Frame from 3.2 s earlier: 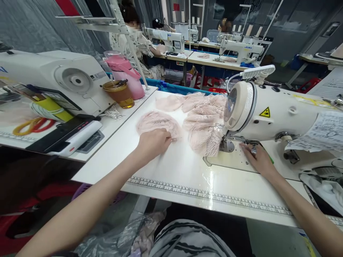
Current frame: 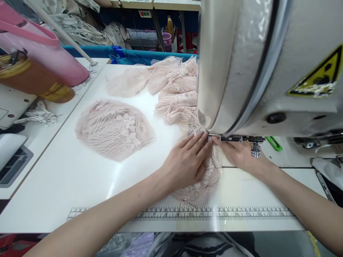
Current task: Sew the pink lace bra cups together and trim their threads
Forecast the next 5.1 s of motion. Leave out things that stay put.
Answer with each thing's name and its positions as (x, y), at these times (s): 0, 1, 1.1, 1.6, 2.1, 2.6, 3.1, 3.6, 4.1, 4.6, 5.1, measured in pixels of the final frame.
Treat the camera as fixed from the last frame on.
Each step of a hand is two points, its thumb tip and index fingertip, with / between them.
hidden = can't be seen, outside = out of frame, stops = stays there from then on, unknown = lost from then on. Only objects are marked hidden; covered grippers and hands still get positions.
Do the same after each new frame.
pink lace bra cup: (199, 175) (197, 158) (197, 157) (194, 143) (170, 153) (163, 174) stops
green thread snips: (273, 143) (273, 143) (273, 143) (273, 143) (273, 143) (290, 146) (252, 144) (220, 143) (224, 147) (213, 139) (227, 150)
sewn pink lace bra cup: (180, 114) (180, 114) (180, 114) (180, 114) (180, 114) (180, 114) (160, 117) (162, 119) (159, 116) (157, 120) (153, 118)
left hand: (181, 159)/(189, 141) (177, 199)/(179, 195) (177, 192)/(180, 189) (184, 177)/(187, 173) (163, 170)/(163, 172) (181, 125)/(183, 126) (167, 134)/(164, 134) (168, 137)/(164, 136) (165, 132)/(164, 135) (161, 131)/(160, 138) (152, 123)/(153, 132)

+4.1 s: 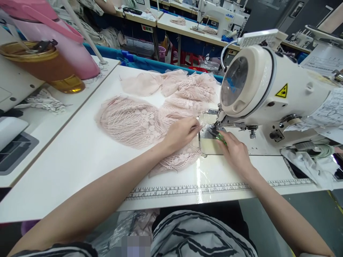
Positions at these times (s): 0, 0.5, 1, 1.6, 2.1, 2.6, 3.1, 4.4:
green thread snips: (220, 137) (214, 130) (223, 137) (235, 165) (193, 185) (177, 207) (179, 194) (180, 193)
sewn pink lace bra cup: (177, 112) (179, 113) (180, 110) (176, 143) (147, 188) (145, 229) (141, 228) (141, 229)
left hand: (178, 126)/(175, 129) (177, 123)/(175, 130) (174, 116)/(173, 123) (87, 109)/(108, 125) (22, 195)/(50, 184) (105, 232)/(108, 212) (102, 222)/(100, 218) (88, 224)/(110, 202)
right hand: (196, 139)/(194, 130) (190, 135)/(186, 125) (196, 141)/(193, 134) (179, 158)/(170, 147) (128, 197)/(128, 171) (119, 211)/(131, 188) (130, 216)/(132, 184) (128, 198)/(140, 187)

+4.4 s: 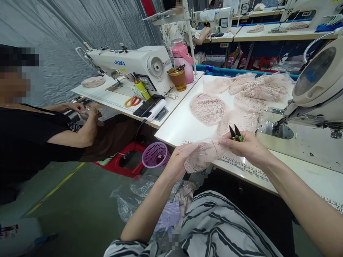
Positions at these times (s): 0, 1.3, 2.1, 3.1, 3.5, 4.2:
green thread snips: (236, 135) (237, 139) (238, 135) (249, 126) (266, 145) (305, 177)
sewn pink lace bra cup: (202, 156) (202, 158) (202, 156) (227, 147) (260, 164) (269, 178)
left hand: (177, 143)/(184, 142) (174, 142)/(184, 142) (171, 140)/(180, 141) (201, 168)/(216, 157) (236, 177)/(250, 159) (243, 145)/(243, 148)
right hand: (196, 139)/(200, 143) (195, 147)/(199, 146) (197, 139)/(198, 144) (205, 128)/(205, 127) (230, 125)/(214, 131) (237, 170)/(245, 133)

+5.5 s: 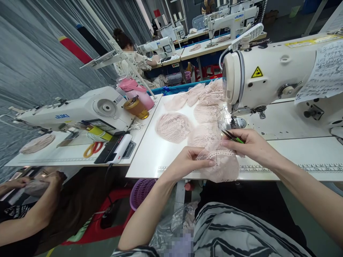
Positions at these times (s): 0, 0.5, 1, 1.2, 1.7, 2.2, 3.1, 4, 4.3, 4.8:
green thread snips: (234, 138) (235, 139) (244, 138) (232, 143) (240, 144) (253, 137) (267, 133) (265, 135) stops
sewn pink lace bra cup: (220, 163) (221, 166) (224, 168) (226, 169) (225, 166) (231, 162) (238, 155) (237, 158) stops
left hand: (194, 163)/(191, 163) (197, 164)/(188, 167) (203, 163)/(192, 166) (202, 162)/(196, 169) (194, 152)/(187, 164) (192, 146)/(189, 150) (197, 144)/(199, 140) (200, 147)/(202, 144) (200, 147)/(201, 144) (198, 150)/(201, 145)
right hand: (197, 143)/(201, 145) (197, 143)/(202, 147) (198, 145)/(194, 134) (196, 153)/(195, 153) (204, 160)/(209, 153) (213, 150)/(224, 148) (225, 145)/(228, 138) (220, 147)/(222, 142) (220, 147)/(222, 141) (220, 151)/(222, 145)

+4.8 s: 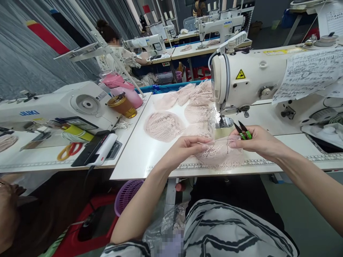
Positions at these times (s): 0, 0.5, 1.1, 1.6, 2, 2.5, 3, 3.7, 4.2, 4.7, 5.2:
sewn pink lace bra cup: (220, 153) (221, 155) (224, 158) (223, 161) (222, 162) stops
left hand: (186, 146)/(189, 142) (195, 158)/(194, 153) (196, 158)/(190, 157) (198, 159)/(177, 159) (197, 158)/(194, 158) (197, 159)/(192, 159) (196, 156)/(193, 155) (196, 149)/(189, 154) (196, 149)/(189, 154) stops
right hand: (206, 146)/(208, 141) (203, 150)/(205, 145) (202, 151)/(203, 145) (202, 151)/(202, 146) (201, 150)/(201, 144) stops

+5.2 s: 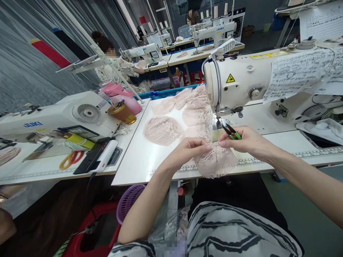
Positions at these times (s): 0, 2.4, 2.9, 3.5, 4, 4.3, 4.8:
green thread snips: (232, 133) (252, 133) (253, 134) (256, 136) (253, 134) stops
sewn pink lace bra cup: (215, 160) (180, 97) (178, 97) (176, 93) hidden hidden hidden
pile of sewn pink lace cups: (195, 100) (195, 100) (191, 90) (190, 89) (175, 92) stops
left hand: (192, 147)/(185, 154) (159, 93)/(157, 96) (168, 115)/(171, 112) (162, 102)/(163, 100) (192, 111)/(193, 113) (192, 112)/(194, 111) (201, 147)/(202, 149)
right hand: (196, 145)/(198, 142) (223, 138)/(222, 139) (222, 140)/(222, 141) (223, 138)/(222, 134) (223, 141)/(221, 137) stops

